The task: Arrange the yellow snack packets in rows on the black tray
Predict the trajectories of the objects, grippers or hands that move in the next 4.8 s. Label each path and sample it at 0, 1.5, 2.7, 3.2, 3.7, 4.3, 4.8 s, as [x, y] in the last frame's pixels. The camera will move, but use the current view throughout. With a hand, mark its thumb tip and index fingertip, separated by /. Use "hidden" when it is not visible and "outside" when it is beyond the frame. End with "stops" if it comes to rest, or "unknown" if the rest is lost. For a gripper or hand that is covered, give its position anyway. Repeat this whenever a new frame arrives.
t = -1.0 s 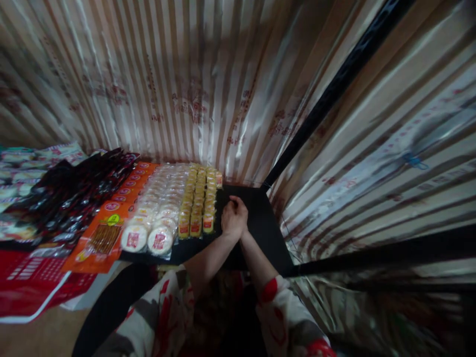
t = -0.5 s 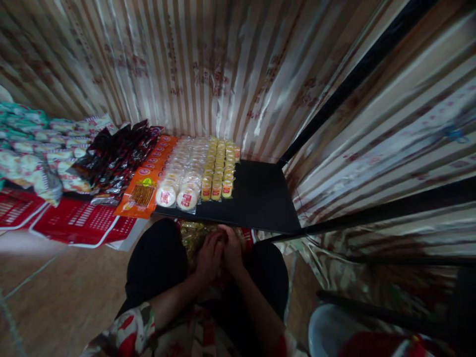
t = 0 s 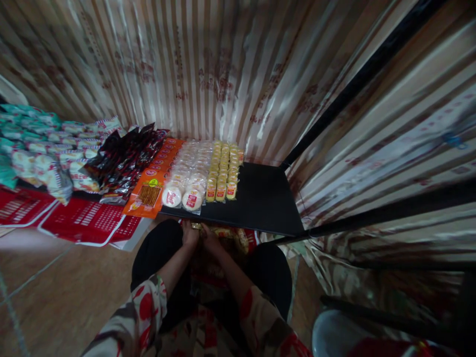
left hand: [196, 230]/[195, 220] [205, 260]/[211, 244] [201, 288]/[203, 284] [200, 288]/[203, 287] [204, 290]/[206, 285] [204, 249]/[204, 239] [203, 258]/[199, 245]
right hand: [203, 238]/[197, 227] [225, 246]/[226, 241] [227, 246]/[228, 246] [224, 249]/[226, 251] [227, 249]/[227, 247] [231, 243]/[230, 236] [228, 246]/[228, 240]

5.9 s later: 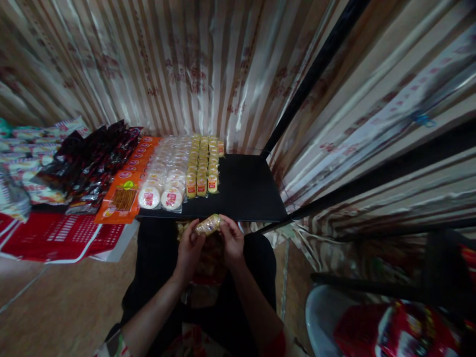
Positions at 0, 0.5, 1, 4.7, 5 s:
yellow snack packet: [209, 225] [218, 212] [231, 204] [222, 150] [222, 150]
left hand: [205, 232]/[200, 221] [210, 210]/[210, 208] [216, 201]/[220, 203] unknown
right hand: [222, 223]/[220, 217] [236, 210]/[233, 202] [237, 199]/[237, 196] [191, 228]/[189, 224] [190, 224]/[187, 226]

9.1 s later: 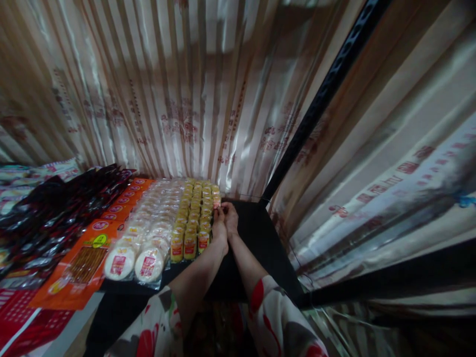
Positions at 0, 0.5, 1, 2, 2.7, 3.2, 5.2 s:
yellow snack packet: hidden hidden hidden hidden hidden [171, 323] [217, 211]
right hand: [221, 210]/[221, 207] [223, 216]/[220, 209] [221, 263]/[216, 252] [177, 317]/[169, 304] [179, 304]/[176, 296] [183, 317]/[176, 313] [221, 218]/[221, 209]

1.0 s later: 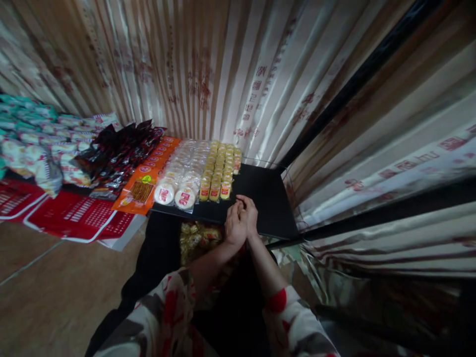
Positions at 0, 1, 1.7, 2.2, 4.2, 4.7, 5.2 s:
yellow snack packet: hidden hidden hidden [202, 235] [239, 171] stops
left hand: [242, 210]/[242, 202] [194, 241]/[195, 230] [193, 235]/[195, 226] [194, 240]/[198, 226] unknown
right hand: [241, 205]/[237, 198] [202, 237]/[196, 229] [203, 231]/[200, 227] [209, 234]/[204, 232] [242, 176]/[242, 170] [243, 178]/[240, 175] [245, 193]/[242, 187]

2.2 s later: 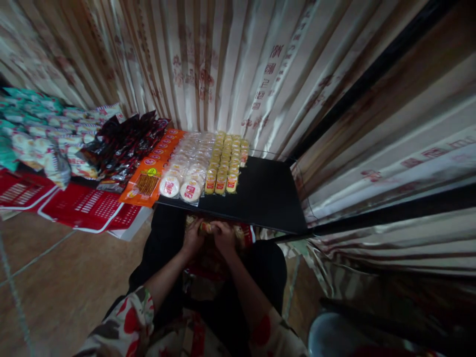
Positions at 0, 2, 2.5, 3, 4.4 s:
yellow snack packet: [207, 228] [245, 164] stops
right hand: [215, 227]/[210, 225] [249, 169]/[249, 162] [250, 171]/[246, 168] [252, 187]/[249, 180] [227, 228]/[222, 228]

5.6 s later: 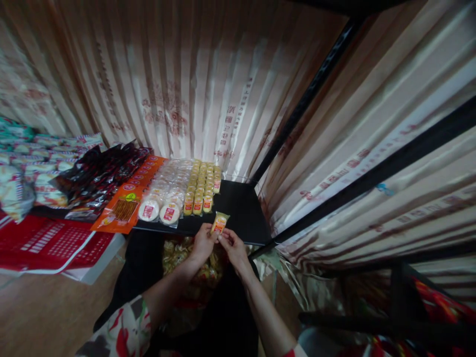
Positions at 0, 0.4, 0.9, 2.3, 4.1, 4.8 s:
yellow snack packet: [219, 224] [225, 205] [221, 190] [217, 189] stops
left hand: [217, 231]/[216, 228] [224, 216]/[221, 207] [227, 205]/[223, 198] [223, 224]/[223, 213] [193, 246]/[198, 244] [203, 255]/[205, 247]
right hand: [219, 236]/[219, 231] [226, 215]/[227, 210] [223, 198]/[223, 196] [222, 212]/[220, 208] unknown

